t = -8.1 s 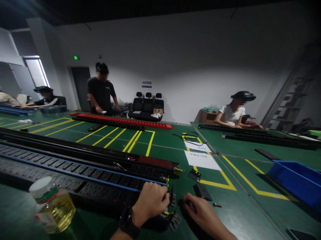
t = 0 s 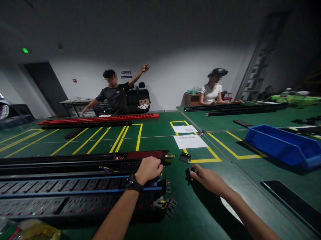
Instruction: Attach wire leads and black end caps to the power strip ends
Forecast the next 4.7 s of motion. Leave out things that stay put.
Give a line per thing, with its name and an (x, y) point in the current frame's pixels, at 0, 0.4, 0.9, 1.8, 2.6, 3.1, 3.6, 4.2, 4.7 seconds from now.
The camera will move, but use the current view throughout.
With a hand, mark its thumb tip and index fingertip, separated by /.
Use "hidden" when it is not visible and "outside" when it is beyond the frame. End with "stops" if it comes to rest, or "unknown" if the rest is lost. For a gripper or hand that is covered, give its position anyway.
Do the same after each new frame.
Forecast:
black end cap: (193, 172) (194, 168) (185, 169) (166, 163) (166, 168) (166, 168) (164, 169) stops
right hand: (192, 171)/(191, 170) (192, 170)/(195, 174) (187, 169)/(183, 167) (165, 163)/(164, 157) (169, 172)/(165, 162) (170, 170)/(164, 165) (169, 171)/(161, 164) (169, 174)/(159, 164) (168, 173)/(159, 163)

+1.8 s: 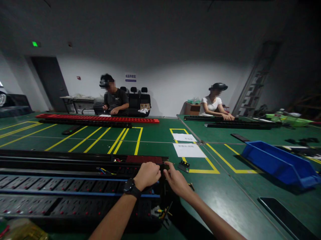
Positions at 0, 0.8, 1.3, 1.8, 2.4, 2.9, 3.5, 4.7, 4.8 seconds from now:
black end cap: (165, 169) (164, 175) (164, 175) (162, 176) stops
right hand: (164, 170)/(163, 163) (167, 179)/(164, 169) (168, 177)/(163, 172) (167, 179)/(160, 170) (167, 182)/(158, 170) (166, 181)/(157, 169) (165, 177)/(159, 171) (187, 182)/(185, 184) (187, 181)/(185, 184)

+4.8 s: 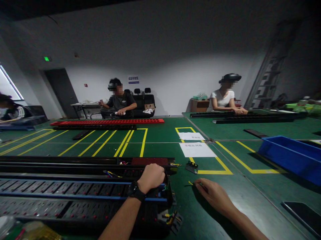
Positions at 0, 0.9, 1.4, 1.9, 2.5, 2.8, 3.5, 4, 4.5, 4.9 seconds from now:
left hand: (161, 172)/(160, 177) (161, 173)/(161, 176) (161, 173)/(161, 176) (161, 173)/(161, 177) (161, 173)/(161, 176) (161, 173)/(161, 177) (161, 173)/(161, 177) (161, 173)/(160, 175) (150, 226)/(159, 234) outside

